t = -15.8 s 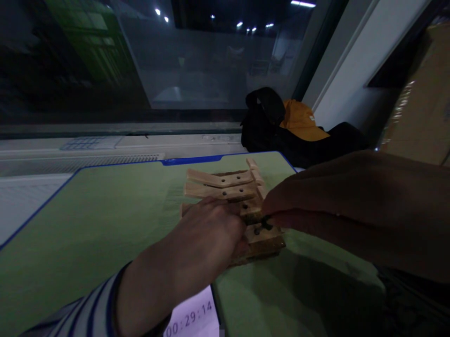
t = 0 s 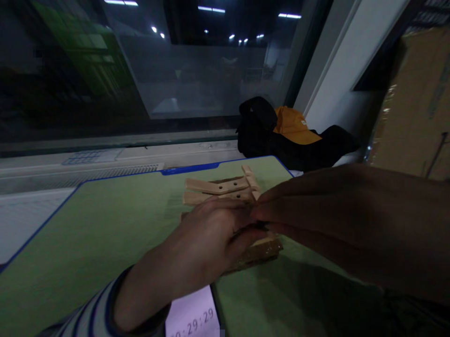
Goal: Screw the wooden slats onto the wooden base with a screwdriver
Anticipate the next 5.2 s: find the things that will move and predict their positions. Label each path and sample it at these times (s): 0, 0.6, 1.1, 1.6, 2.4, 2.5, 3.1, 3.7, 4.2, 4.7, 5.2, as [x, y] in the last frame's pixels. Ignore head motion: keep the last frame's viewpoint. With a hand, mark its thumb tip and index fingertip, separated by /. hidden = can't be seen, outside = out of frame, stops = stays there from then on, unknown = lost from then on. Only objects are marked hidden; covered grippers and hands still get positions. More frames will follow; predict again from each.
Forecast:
small black screwdriver: [259, 226] [262, 224] [264, 222] [265, 216] [263, 222] [262, 221] [263, 220] [260, 220] [257, 220] [260, 225] [258, 219]

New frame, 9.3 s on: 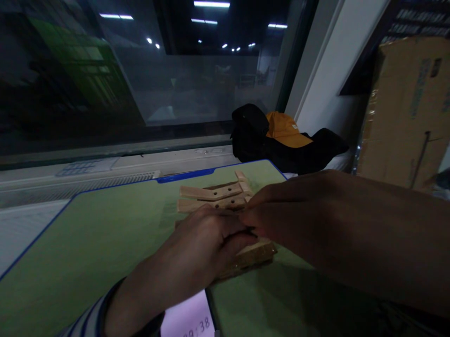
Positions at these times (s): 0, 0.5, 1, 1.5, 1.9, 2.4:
left hand: [255, 236]/[264, 241] [254, 236]/[256, 242] [253, 236]/[265, 239] [256, 235]/[255, 243] [253, 235]/[263, 242] [255, 233]/[254, 242]
right hand: [277, 239]/[283, 249] [273, 235]/[270, 238] [280, 238]/[265, 237] [273, 236]/[268, 240] [276, 240]/[261, 235] [266, 232]/[258, 234]

